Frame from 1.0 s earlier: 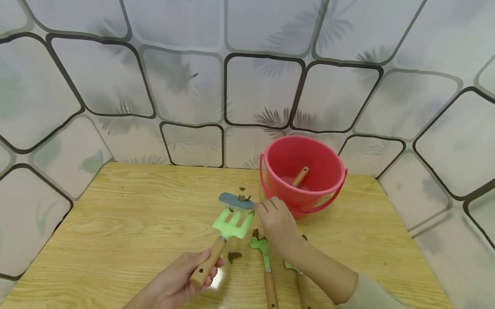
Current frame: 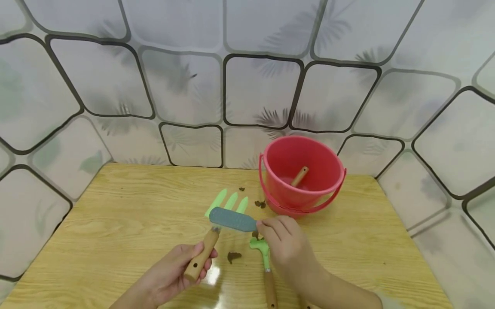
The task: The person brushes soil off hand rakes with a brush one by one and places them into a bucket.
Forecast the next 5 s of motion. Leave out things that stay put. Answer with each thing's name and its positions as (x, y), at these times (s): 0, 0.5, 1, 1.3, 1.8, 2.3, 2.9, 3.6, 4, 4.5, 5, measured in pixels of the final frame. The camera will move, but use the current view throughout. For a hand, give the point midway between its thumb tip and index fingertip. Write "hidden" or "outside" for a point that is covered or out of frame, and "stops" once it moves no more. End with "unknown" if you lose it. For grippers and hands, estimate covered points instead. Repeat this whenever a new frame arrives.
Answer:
blue-gray flat brush: (244, 222) (248, 211) (263, 195) (271, 197) (278, 197) (246, 223) (250, 210) (272, 197) (289, 204) (308, 214) (328, 223)
green three-pronged hand fork with wooden handle: (214, 233) (217, 240) (212, 236) (214, 234) (216, 238) (217, 229) (211, 238) (206, 221) (219, 210) (237, 202) (261, 181)
left hand: (211, 249) (211, 262) (209, 259) (209, 259) (207, 260) (200, 245) (194, 255) (189, 238) (203, 224) (219, 214) (243, 187)
right hand: (261, 223) (262, 217) (277, 200) (283, 203) (292, 202) (262, 223) (264, 211) (282, 200) (304, 207) (322, 217) (342, 226)

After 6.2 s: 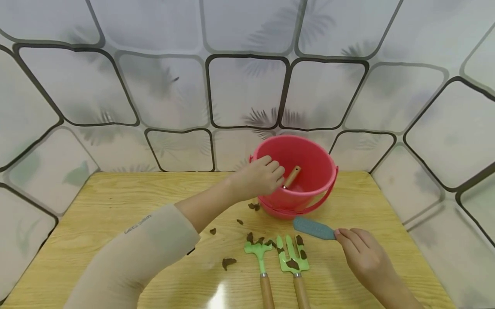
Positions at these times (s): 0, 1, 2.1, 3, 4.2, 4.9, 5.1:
blue-gray flat brush: (323, 231) (325, 230) (324, 234) (316, 238) (277, 242) (257, 247) (259, 246)
small green hand rake with wooden handle: (264, 275) (264, 275) (260, 262) (239, 268) (226, 248) (219, 245) (221, 245)
left hand: (277, 175) (258, 240) (259, 289) (231, 269) (216, 244) (206, 241) (207, 243)
right hand: (341, 234) (342, 232) (341, 236) (333, 240) (291, 240) (267, 241) (269, 239)

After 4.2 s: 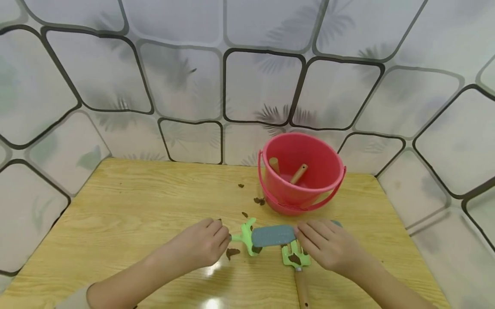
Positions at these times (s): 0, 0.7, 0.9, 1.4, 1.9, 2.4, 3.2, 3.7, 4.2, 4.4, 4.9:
blue-gray flat brush: (285, 234) (264, 238) (266, 238) (288, 220) (263, 233) (261, 236) (268, 214) (254, 225) (260, 223) (265, 222) (270, 214)
small green hand rake with wooden handle: (234, 238) (228, 234) (229, 234) (217, 234) (230, 230) (224, 239) (223, 233) (219, 231) (219, 233) (219, 235) (217, 237)
left hand: (224, 233) (216, 229) (216, 231) (204, 231) (215, 227) (212, 232) (210, 230) (206, 231) (204, 235) stops
right hand: (298, 233) (274, 233) (276, 232) (296, 215) (273, 227) (275, 228) (279, 215) (264, 227) (269, 223) (276, 220) (282, 214)

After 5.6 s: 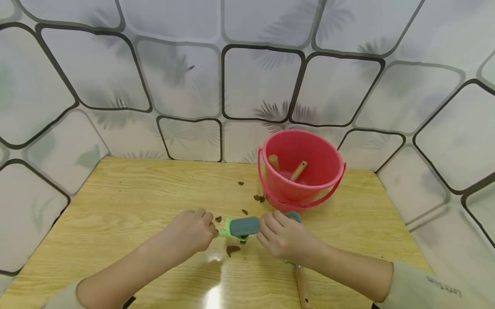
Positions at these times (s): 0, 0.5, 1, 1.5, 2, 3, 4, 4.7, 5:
blue-gray flat brush: (253, 226) (256, 226) (276, 215) (270, 215) (259, 225) (258, 233) (251, 222) (268, 214) (268, 209)
small green hand rake with wooden handle: (220, 233) (216, 233) (201, 230) (204, 234) (219, 249) (214, 253) (209, 241) (206, 243) (211, 241)
left hand: (207, 233) (204, 232) (188, 229) (191, 232) (207, 242) (205, 246) (200, 236) stops
right hand: (263, 227) (267, 227) (282, 211) (279, 210) (267, 218) (269, 227) (260, 215) (277, 209) (276, 203)

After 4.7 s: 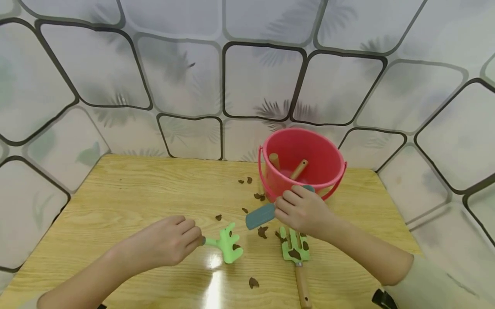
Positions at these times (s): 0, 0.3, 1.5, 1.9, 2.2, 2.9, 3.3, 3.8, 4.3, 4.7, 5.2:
blue-gray flat brush: (268, 212) (269, 207) (247, 210) (247, 223) (241, 222) (247, 205) (248, 215) (238, 236) (227, 231) (234, 213) (248, 229)
small green hand rake with wooden handle: (207, 241) (211, 239) (210, 243) (217, 240) (222, 239) (222, 244) (219, 238) (224, 244) (229, 249) (225, 251) (221, 246)
left hand: (198, 237) (201, 236) (199, 240) (208, 236) (211, 236) (211, 239) (207, 235) (206, 244) (220, 245) (216, 246) (211, 243)
right hand: (278, 207) (277, 201) (259, 207) (258, 224) (253, 227) (257, 205) (260, 216) (249, 244) (247, 236) (251, 218) (263, 232)

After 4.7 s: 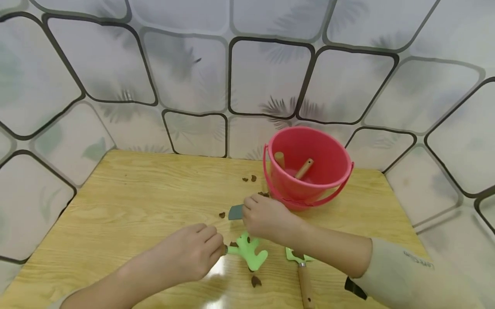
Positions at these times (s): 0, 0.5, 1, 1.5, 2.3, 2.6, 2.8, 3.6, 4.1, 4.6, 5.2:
blue-gray flat brush: (238, 212) (253, 228) (243, 226) (238, 229) (253, 228) (252, 223) (248, 213) (247, 221) (242, 223) (238, 220) (235, 224)
small green hand rake with wooden handle: (230, 250) (226, 245) (227, 239) (240, 245) (225, 245) (224, 243) (223, 244) (217, 243) (218, 249) (215, 245) (215, 244)
left hand: (220, 245) (215, 242) (217, 235) (230, 237) (206, 243) (207, 243) (205, 245) (200, 242) (203, 245) (203, 238) (204, 240)
right hand: (256, 217) (268, 232) (258, 234) (257, 232) (267, 224) (267, 221) (267, 214) (261, 219) (258, 216) (253, 215) (250, 221)

